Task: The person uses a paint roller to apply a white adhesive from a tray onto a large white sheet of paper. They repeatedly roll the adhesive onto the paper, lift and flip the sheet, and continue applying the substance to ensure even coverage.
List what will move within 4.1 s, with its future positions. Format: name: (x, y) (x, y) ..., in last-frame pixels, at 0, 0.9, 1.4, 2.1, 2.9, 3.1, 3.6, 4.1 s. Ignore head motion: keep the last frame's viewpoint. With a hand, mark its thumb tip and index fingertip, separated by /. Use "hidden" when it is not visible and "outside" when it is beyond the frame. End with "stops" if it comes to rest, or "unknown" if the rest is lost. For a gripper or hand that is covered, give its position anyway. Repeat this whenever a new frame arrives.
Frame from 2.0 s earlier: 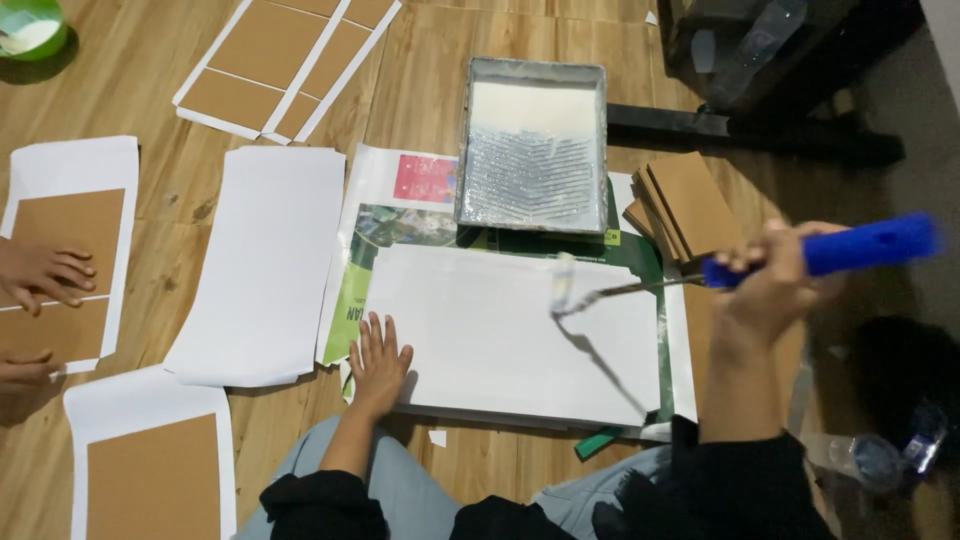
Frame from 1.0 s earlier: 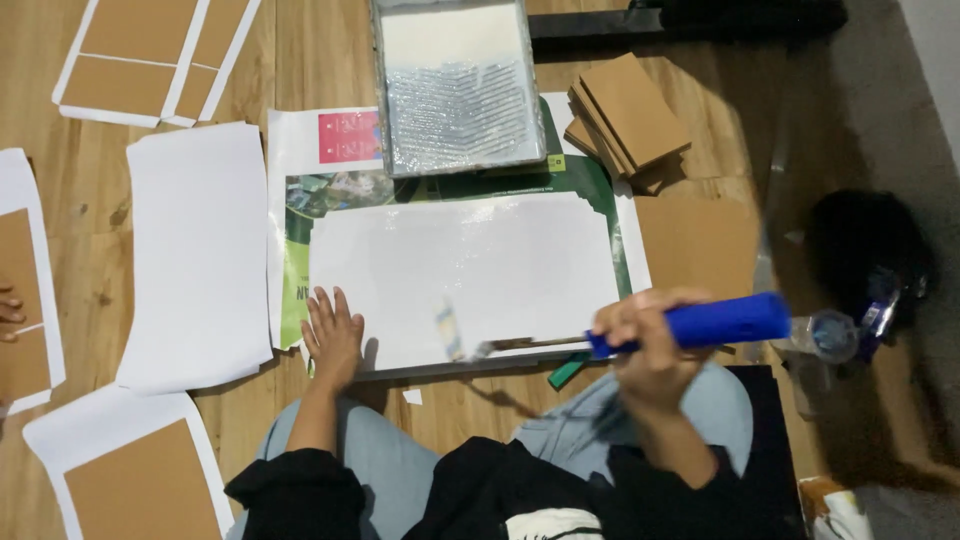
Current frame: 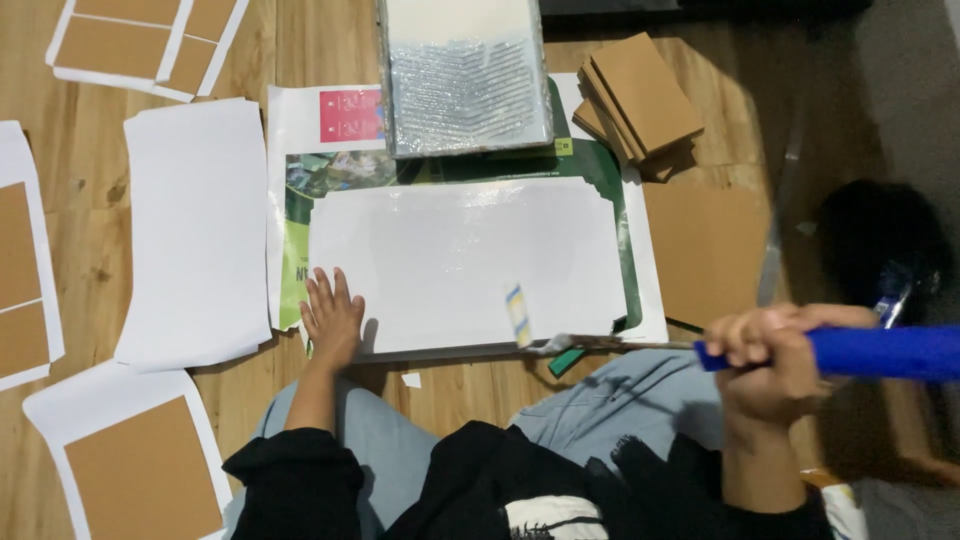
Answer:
paint roller with blue handle: (699, 353) (809, 322) (719, 260) (794, 181) (818, 158) (799, 217) (804, 323) (792, 336)
right hand: (757, 323)/(777, 336) (894, 286)/(907, 317) (804, 205)/(846, 199) (876, 118)/(905, 136) (904, 85)/(897, 122) (901, 170)/(898, 201) (915, 289)/(930, 319) (874, 306)/(902, 319)

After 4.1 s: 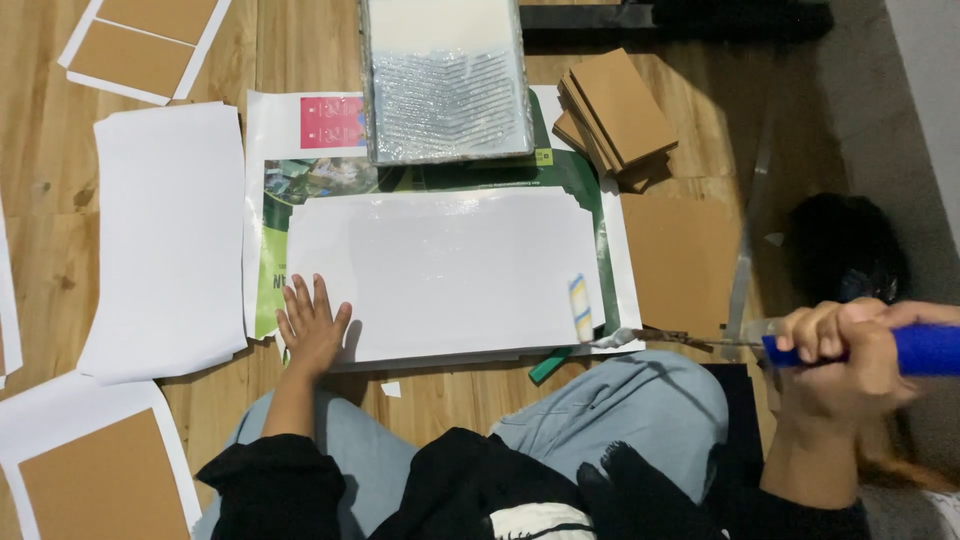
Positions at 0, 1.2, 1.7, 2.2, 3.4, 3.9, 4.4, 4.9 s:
paint roller with blue handle: (763, 347) (541, 349) (504, 358) (411, 381) (321, 403) (303, 344) (287, 314) (314, 325)
left hand: (347, 304)/(314, 277) (196, 364)/(251, 312) (190, 379)/(227, 331) (212, 358)/(237, 332) (203, 369)/(252, 329) (300, 323)/(298, 318) stops
right hand: (839, 318)/(864, 330) (581, 309)/(596, 326) (549, 378)/(559, 375) (471, 427)/(478, 419) (349, 422)/(356, 421) (336, 366)/(342, 370) (304, 338)/(316, 352) (335, 346)/(346, 359)

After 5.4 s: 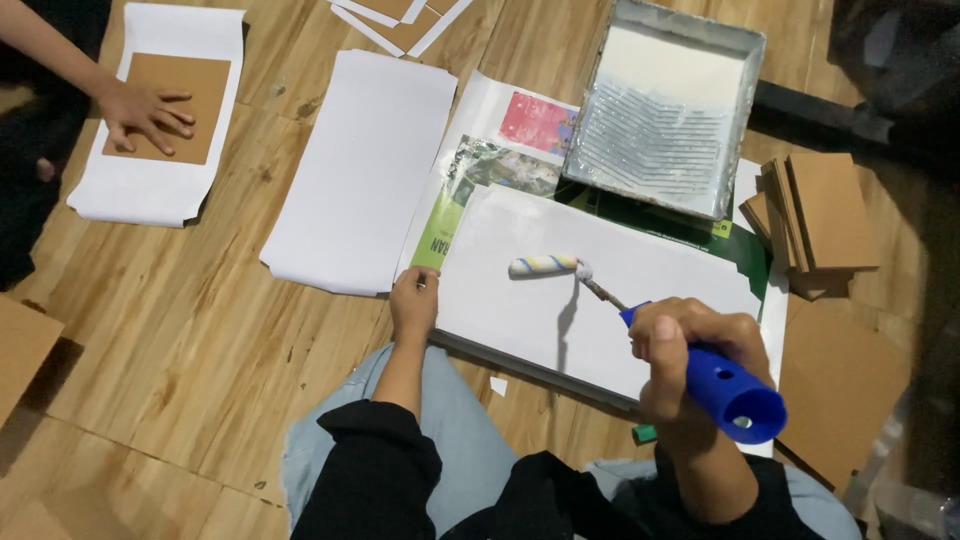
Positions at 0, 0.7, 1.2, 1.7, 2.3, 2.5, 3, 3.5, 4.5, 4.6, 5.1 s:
paint roller with blue handle: (629, 314) (626, 332) (633, 371) (596, 354) (622, 371) (719, 455) (726, 524) (837, 480) (783, 258) (775, 267) (759, 272)
large white paper sheet: (597, 297) (597, 297) (597, 297) (597, 297) (597, 297) (597, 297) (597, 297) (625, 287) (593, 265) (592, 265) (545, 219)
left hand: (432, 276)/(436, 278) (402, 266)/(436, 277) (394, 264)/(433, 268) (372, 273)/(419, 281) (372, 268)/(416, 272) (391, 270)/(426, 278) (413, 276)/(435, 272) (437, 278)/(447, 283) (476, 300)/(476, 313) (468, 282)/(465, 287) (401, 206)/(396, 207)
right hand: (660, 310)/(667, 335) (663, 380)/(674, 386) (672, 430)/(682, 432) (629, 405)/(636, 407) (666, 440)/(670, 442) outside/(766, 538) outside outside (871, 334)/(825, 336) (854, 350)/(831, 357) (823, 355)/(808, 351)

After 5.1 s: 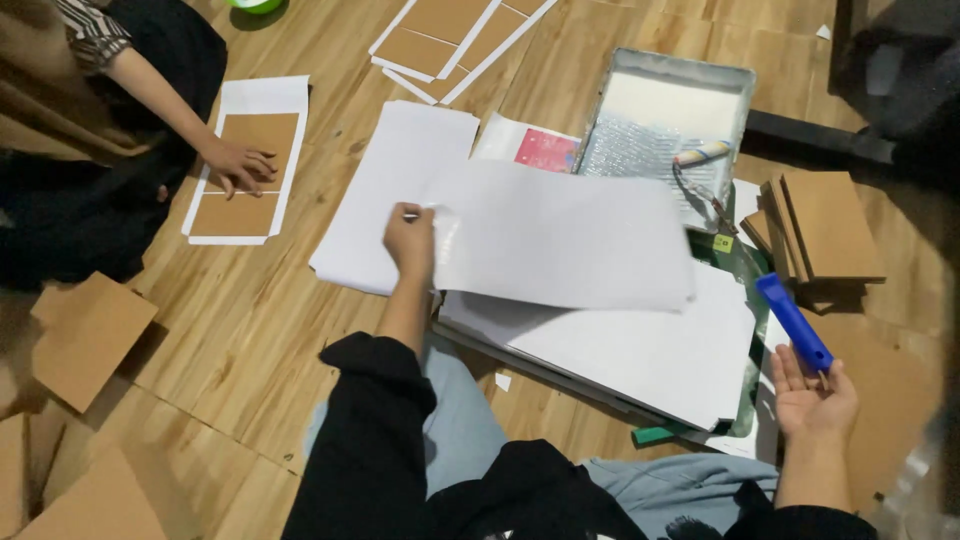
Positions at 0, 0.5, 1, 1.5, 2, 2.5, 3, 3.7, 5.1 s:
paint roller with blue handle: (763, 282) (761, 280) (766, 281) (744, 260) (562, 281) (604, 263) (670, 188) (849, 275) (809, 282)
large white paper sheet: (558, 237) (291, 308) (247, 391) (272, 341) stops
left hand: (426, 217)/(422, 218) (193, 407)/(188, 411) (125, 497)/(110, 508) (452, 295)/(435, 263) (509, 312)/(496, 272) (513, 308)/(497, 269) (522, 311)/(498, 268) (512, 310)/(495, 267) (503, 300)/(488, 266)
right hand: (833, 363)/(819, 361) (833, 366)/(819, 357) (811, 354)/(826, 357) (808, 315)/(833, 306) (592, 296)/(577, 242) (574, 306)/(572, 291) (650, 230)/(653, 212) (924, 298)/(919, 282) (895, 241)/(907, 256)

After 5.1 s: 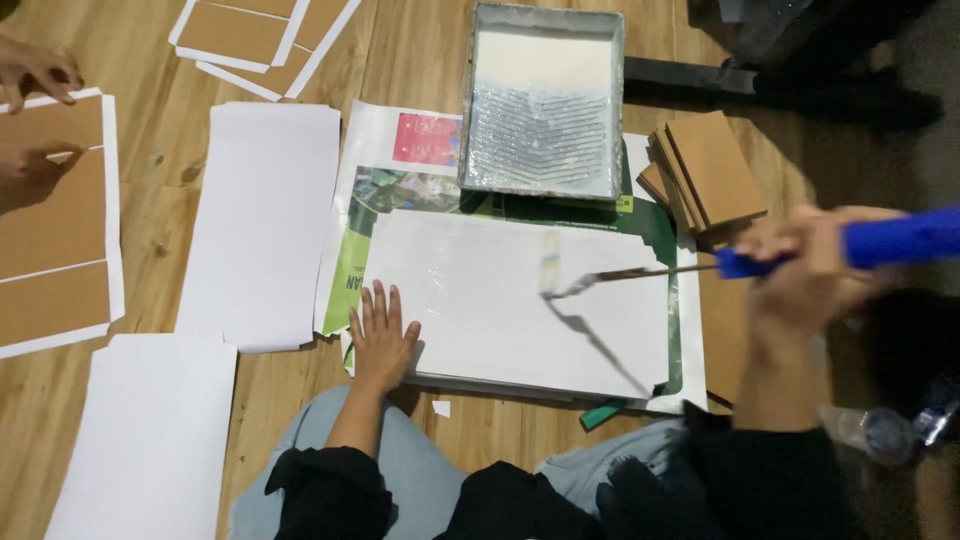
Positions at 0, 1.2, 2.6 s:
paint roller with blue handle: (720, 266) (804, 467) outside
right hand: (792, 213)/(807, 231) (890, 457)/(894, 489) outside

